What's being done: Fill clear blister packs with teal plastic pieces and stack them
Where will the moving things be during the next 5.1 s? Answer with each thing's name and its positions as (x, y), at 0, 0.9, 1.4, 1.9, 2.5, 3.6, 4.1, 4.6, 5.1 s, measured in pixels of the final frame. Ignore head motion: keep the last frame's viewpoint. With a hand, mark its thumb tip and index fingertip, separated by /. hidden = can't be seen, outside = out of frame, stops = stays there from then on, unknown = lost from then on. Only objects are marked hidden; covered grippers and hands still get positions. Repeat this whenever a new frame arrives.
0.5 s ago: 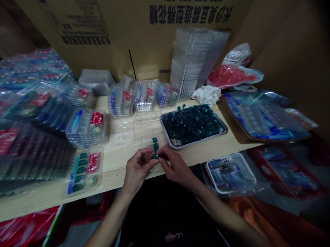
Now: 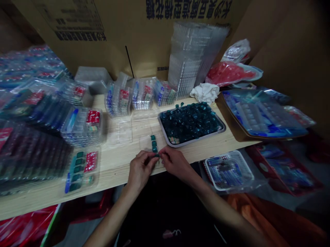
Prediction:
small teal plastic piece: (157, 156) (158, 150) (169, 131) (177, 124) (178, 128) (157, 131) (150, 135) (149, 140) (148, 146)
small teal plastic piece: hidden hidden hidden hidden hidden hidden (161, 131) (157, 138) (148, 139)
left hand: (157, 157)/(158, 156) (156, 155)/(161, 152) (171, 130)/(171, 128) (183, 127)/(178, 122) (184, 134)/(181, 134) (160, 134)/(158, 130) (162, 134)/(158, 132) (158, 137)/(157, 141) (149, 137)/(148, 134)
right hand: (163, 155)/(159, 156) (185, 128)/(181, 125) (181, 122)/(180, 119) (183, 125)/(180, 124) (180, 125)/(179, 124) (196, 113)/(193, 107) (160, 134)/(159, 132) (156, 142)/(160, 143) (158, 137)/(157, 139)

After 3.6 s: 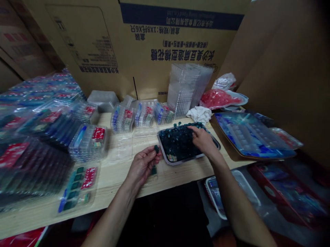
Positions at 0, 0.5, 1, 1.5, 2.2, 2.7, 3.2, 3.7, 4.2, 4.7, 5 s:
clear blister lid with a row of teal pieces: (152, 170) (152, 170) (152, 170) (152, 170) (152, 170) (152, 170) (146, 171) (141, 180) (141, 185) (116, 177) (114, 164)
small teal plastic piece: (156, 149) (150, 153) (149, 158) (148, 163) (153, 171) (154, 172) (153, 175) (149, 184) (155, 181) (136, 178) (133, 167)
small teal plastic piece: hidden (159, 149) (156, 156) (147, 156) (150, 164) (155, 180) (154, 182) (149, 193) (156, 190) (135, 187) (132, 176)
left hand: (159, 153)/(157, 148) (161, 153)/(157, 150) (157, 155)/(156, 159) (149, 155)/(148, 152) (152, 170)/(152, 161) (156, 183)/(160, 179) (149, 193)/(151, 182) (140, 204)/(143, 202) (96, 199)/(90, 186) (96, 197)/(84, 185) (81, 173)/(80, 163)
right hand: (192, 133)/(189, 128) (159, 153)/(158, 150) (155, 159)/(159, 161) (157, 155)/(156, 157) (153, 168)/(157, 169) (162, 173)/(159, 171) (163, 174)/(161, 171) (160, 175)/(161, 168) (155, 180)/(158, 170) (136, 175)/(139, 165) (132, 170)/(136, 156)

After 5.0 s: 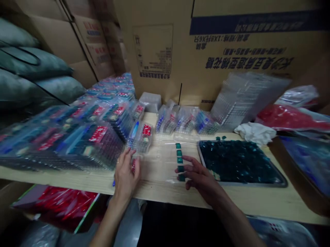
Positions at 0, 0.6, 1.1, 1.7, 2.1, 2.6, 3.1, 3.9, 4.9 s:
clear blister lid with a row of teal pieces: (175, 162) (191, 165) (197, 168) (191, 180) stops
blister tray with blue tube and red packet: (141, 133) (142, 131) (139, 128) (141, 125) (165, 140) (173, 154) (172, 151) (174, 150) (169, 147)
empty clear blister tray: hidden hidden hidden hidden hidden (173, 161) (170, 161) (171, 158) (166, 151)
small teal plastic piece: (181, 169) (194, 171) (198, 171) (192, 173) stops
small teal plastic piece: (181, 178) (196, 180) (201, 180) (195, 182) stops
left hand: (138, 159)/(137, 150) (149, 139)/(134, 120) (148, 135)/(131, 118) (149, 133)/(130, 117) (170, 152)/(156, 129) (165, 154)/(165, 154) (167, 159)/(165, 158) (172, 156)/(172, 155) (168, 158)/(163, 154)
right hand: (182, 172)/(181, 158) (198, 174)/(195, 162) (203, 174)/(199, 163) (200, 174)/(200, 161) (174, 144)/(177, 135) (180, 154)/(175, 143) (169, 153)/(174, 136) (170, 154)/(174, 135) (162, 166)/(174, 137)

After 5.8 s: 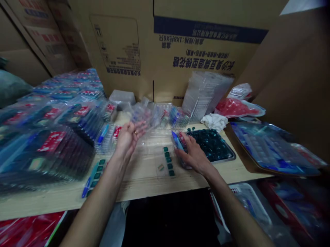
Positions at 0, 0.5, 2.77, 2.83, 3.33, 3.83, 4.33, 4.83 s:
blister tray with blue tube and red packet: (181, 144) (140, 180) hidden hidden hidden (143, 184) (136, 182) (140, 182)
small beige and green packet: hidden hidden hidden hidden hidden (185, 135) (144, 193) (146, 192)
left hand: (139, 123)/(134, 128) (136, 116)/(130, 121) unknown
right hand: (177, 150)/(180, 133) (134, 199)/(138, 164) unknown

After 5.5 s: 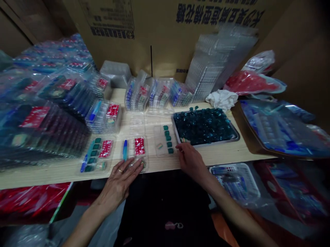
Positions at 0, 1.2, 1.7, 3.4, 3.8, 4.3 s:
clear blister lid with a row of teal pieces: (164, 140) (166, 141) (165, 144) hidden (144, 154) (147, 156)
blister tray with blue tube and red packet: (135, 153) (135, 153) (135, 153) (135, 153) (141, 157) (144, 158)
small teal plastic piece: (170, 145) (171, 145) (169, 148) hidden (141, 162) (145, 163)
small teal plastic piece: (171, 151) (172, 152) (169, 155) hidden (142, 169) (146, 170)
small beige and green packet: (140, 168) (140, 168) (140, 168) hidden (153, 165) (155, 164)
tiny beige sachet: (159, 146) (134, 151) hidden hidden hidden hidden
left hand: (126, 178)/(144, 165) (132, 149)/(137, 146) (137, 175)/(144, 168) (147, 161)/(149, 145) (129, 164)/(126, 153) (141, 169)/(136, 154)
right hand: (181, 152)/(176, 149) (183, 159)/(178, 156) (180, 164)/(175, 162) unknown

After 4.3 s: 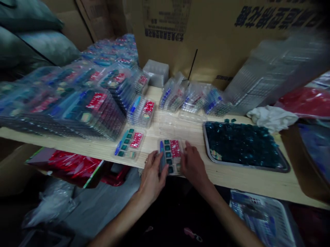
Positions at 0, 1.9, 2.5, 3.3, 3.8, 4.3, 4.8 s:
clear blister lid with a row of teal pieces: (172, 156) (137, 145) (129, 150) (124, 155) (140, 109) (148, 103) (148, 103)
blister tray with blue tube and red packet: (171, 158) (138, 147) (130, 152) (125, 156) (141, 111) (148, 104) (148, 104)
filled blister pack with teal pieces: (130, 144) (138, 150) (131, 156) (126, 160) (141, 114) (149, 106) (149, 106)
stack of blister trays with blue tubes and red packets: (142, 112) (142, 112) (138, 113) (158, 144) (164, 143) (147, 127) (135, 125)
empty clear blister lid: hidden hidden hidden hidden hidden (190, 130) (184, 135)
small teal plastic piece: (169, 162) (134, 152) (126, 155) hidden hidden hidden hidden
small teal plastic piece: (170, 169) (134, 159) hidden hidden hidden hidden hidden
small beige and green packet: (179, 167) (143, 156) (135, 162) (127, 167) hidden hidden hidden
left hand: (167, 168)/(165, 152) (128, 154)/(123, 144) (140, 165)/(131, 153) (130, 172)/(123, 161) (148, 123)/(144, 113) unknown
right hand: (184, 156)/(183, 143) (147, 153)/(145, 140) (123, 116)/(123, 112) (153, 166)/(151, 162) (158, 171)/(155, 164) (127, 143)/(123, 130) (186, 146)/(183, 134)

